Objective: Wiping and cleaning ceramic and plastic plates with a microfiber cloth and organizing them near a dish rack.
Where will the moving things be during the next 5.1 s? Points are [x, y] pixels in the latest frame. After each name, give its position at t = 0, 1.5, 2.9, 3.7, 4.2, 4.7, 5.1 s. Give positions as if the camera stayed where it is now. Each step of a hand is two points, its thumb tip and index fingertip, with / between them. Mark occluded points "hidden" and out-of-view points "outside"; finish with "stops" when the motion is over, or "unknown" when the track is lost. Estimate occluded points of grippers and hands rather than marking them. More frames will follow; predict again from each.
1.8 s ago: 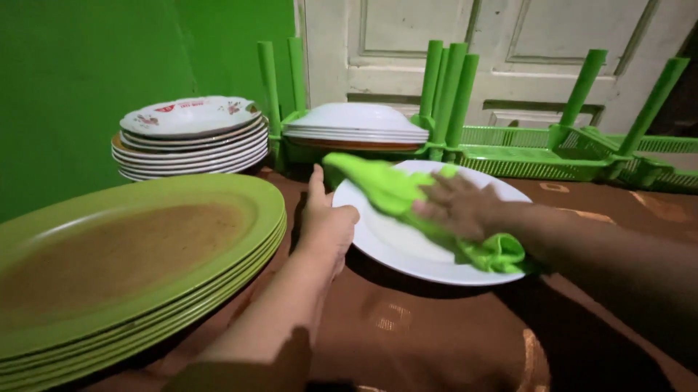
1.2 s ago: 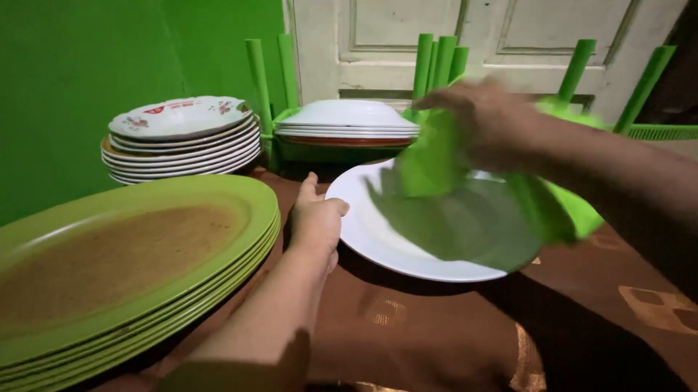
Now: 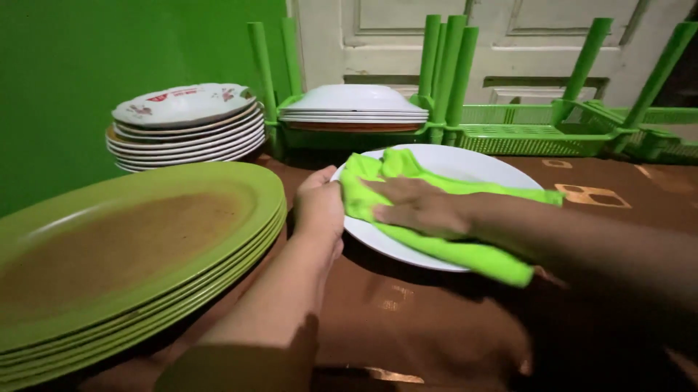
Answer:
white deep plate: [440, 207] [425, 209] [448, 215] [460, 217] [455, 222] [457, 223] [466, 221]
green microfiber cloth: [436, 212] [491, 239] [507, 273] [480, 302] [517, 279] [494, 236] [409, 259]
left hand: [336, 185]/[333, 167] [342, 192]/[337, 171] [352, 188]/[344, 170] [354, 193]/[349, 174] [351, 192]/[348, 174] [351, 190]/[348, 172] [332, 156]/[355, 168]
right hand: [375, 212]/[367, 182] [430, 205]/[444, 182] [441, 235]/[437, 195] [413, 252]/[411, 221] [446, 240]/[444, 202] [442, 210]/[448, 166] [362, 217]/[368, 172]

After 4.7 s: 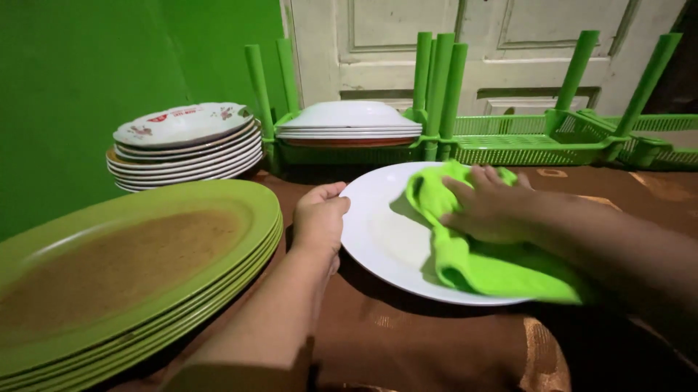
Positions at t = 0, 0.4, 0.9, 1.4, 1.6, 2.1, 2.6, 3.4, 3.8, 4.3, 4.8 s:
white deep plate: [453, 233] [462, 232] [454, 234] [456, 235] [462, 232] [460, 232] [459, 236] [458, 234] [456, 236] [467, 241] [464, 236]
green microfiber cloth: [491, 245] [407, 271] [513, 323] [521, 296] [439, 291] [484, 321] [500, 238] [502, 322] [507, 267] [429, 247] [504, 323]
left hand: [347, 203]/[344, 186] [327, 171]/[350, 182] [349, 203]/[347, 189] [348, 204]/[346, 190] [356, 201]/[352, 187] [351, 202]/[349, 187] [352, 200]/[347, 186] [352, 206]/[350, 192] [351, 201]/[348, 189] [351, 185]/[354, 187] [357, 207]/[352, 189]
right hand: [438, 220]/[443, 176] [358, 230]/[364, 185] [458, 276]/[441, 265] [442, 251]/[444, 237] [393, 246]/[391, 209] [416, 265]/[413, 214] [450, 216]/[455, 180] [430, 267]/[451, 252] [442, 221]/[460, 206] [380, 208]/[399, 182] [452, 274]/[445, 261]

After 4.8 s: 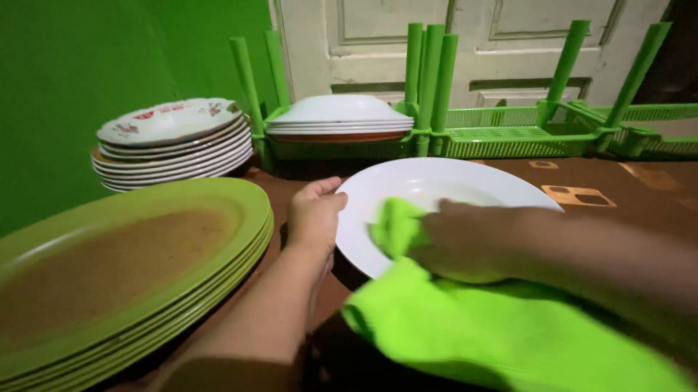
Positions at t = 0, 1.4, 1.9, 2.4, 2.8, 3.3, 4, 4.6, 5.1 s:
green microfiber cloth: [491, 310] [450, 295] [492, 282] [439, 264] [501, 220] [483, 292] [513, 271] [459, 290] [444, 256]
left hand: [346, 199]/[340, 181] [349, 192]/[345, 181] [346, 194]/[340, 181] [342, 193]/[338, 180] [343, 194]/[339, 180] [331, 181]/[335, 179] [329, 186]/[332, 179] [325, 177]/[330, 179] [336, 192]/[335, 180]
right hand: [440, 264]/[433, 251] [390, 235]/[398, 214] [425, 242]/[409, 226] [386, 237]/[386, 204] [454, 187]/[469, 162] [431, 264]/[400, 240] [457, 248]/[457, 221] [385, 254]/[376, 232] [383, 241]/[405, 218]

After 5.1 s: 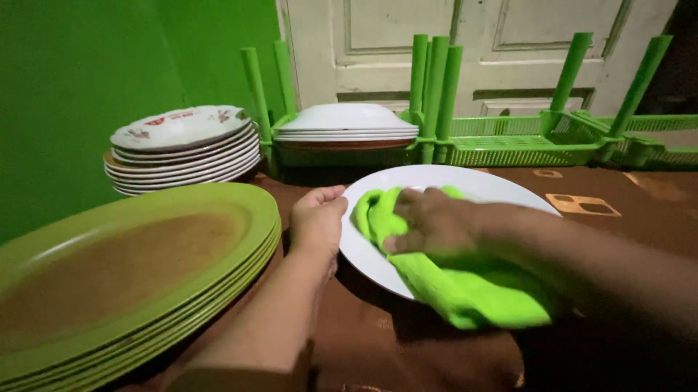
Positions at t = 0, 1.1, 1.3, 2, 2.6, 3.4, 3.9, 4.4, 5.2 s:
green microfiber cloth: [453, 267] [511, 258] [449, 263] [423, 246] [461, 278] [484, 303] [469, 301] [436, 241] [485, 307]
left hand: [346, 202]/[345, 189] [344, 199]/[348, 189] [337, 199]/[343, 191] [336, 201]/[339, 194] [347, 209]/[338, 194] [336, 197]/[342, 193] [334, 204]/[340, 193] [333, 202]/[340, 193] [326, 203]/[334, 194]
right hand: [393, 251]/[414, 228] [445, 235]/[454, 200] [385, 234]/[402, 202] [345, 225]/[371, 182] [379, 248]/[399, 206] [401, 276]/[401, 224] [378, 256]/[395, 212] [365, 219]/[389, 174] [406, 274]/[412, 228]

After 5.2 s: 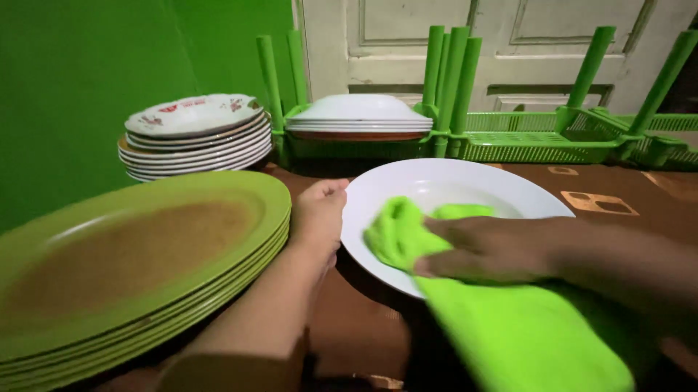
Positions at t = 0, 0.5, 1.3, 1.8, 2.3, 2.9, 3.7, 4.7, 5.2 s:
white deep plate: [461, 231] [458, 230] [459, 230] [458, 232] [461, 240] [457, 242] [455, 233] [484, 100] [487, 127]
green microfiber cloth: [502, 303] [449, 238] [455, 258] [473, 227] [521, 241] [522, 257] [553, 255] hidden hidden
left hand: [342, 194]/[349, 185] [349, 192]/[353, 185] [348, 195]/[353, 188] [346, 198]/[350, 185] [349, 203]/[355, 188] [348, 205]/[355, 189] [346, 199]/[353, 189] [340, 132]/[342, 117] [335, 120]/[364, 120]
right hand: [423, 266]/[428, 222] [373, 215]/[395, 171] [383, 228]/[399, 186] [407, 209]/[420, 168] [475, 229]/[465, 192] [462, 243]/[454, 199] [521, 217]/[547, 176] unknown

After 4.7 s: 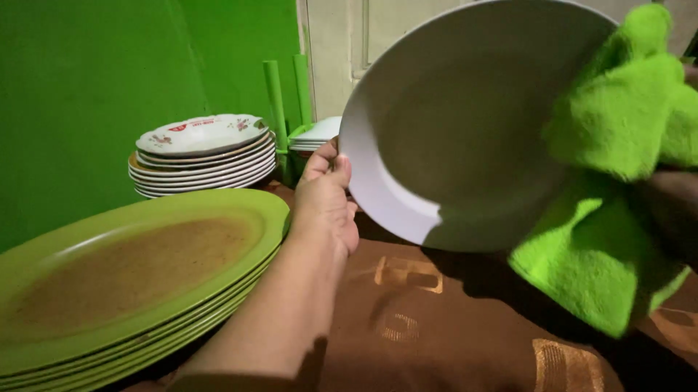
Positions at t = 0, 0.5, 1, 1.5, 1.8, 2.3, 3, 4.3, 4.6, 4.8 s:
white deep plate: [485, 125] [490, 151] [447, 239] [451, 261] [451, 254] [453, 255] [459, 252] [461, 256] [459, 258] [462, 253]
green microfiber cloth: hidden hidden [646, 202] [419, 247] [526, 241] [455, 285] [473, 285] [428, 233] [523, 261] [504, 297]
left hand: [342, 155]/[344, 140] [337, 143]/[366, 143] [356, 216]/[363, 212] [357, 218]/[372, 212] [347, 212]/[373, 213] [348, 212]/[377, 212] [360, 213]/[384, 214] [353, 204]/[379, 208] [366, 212]/[382, 218] [369, 213]/[388, 220]

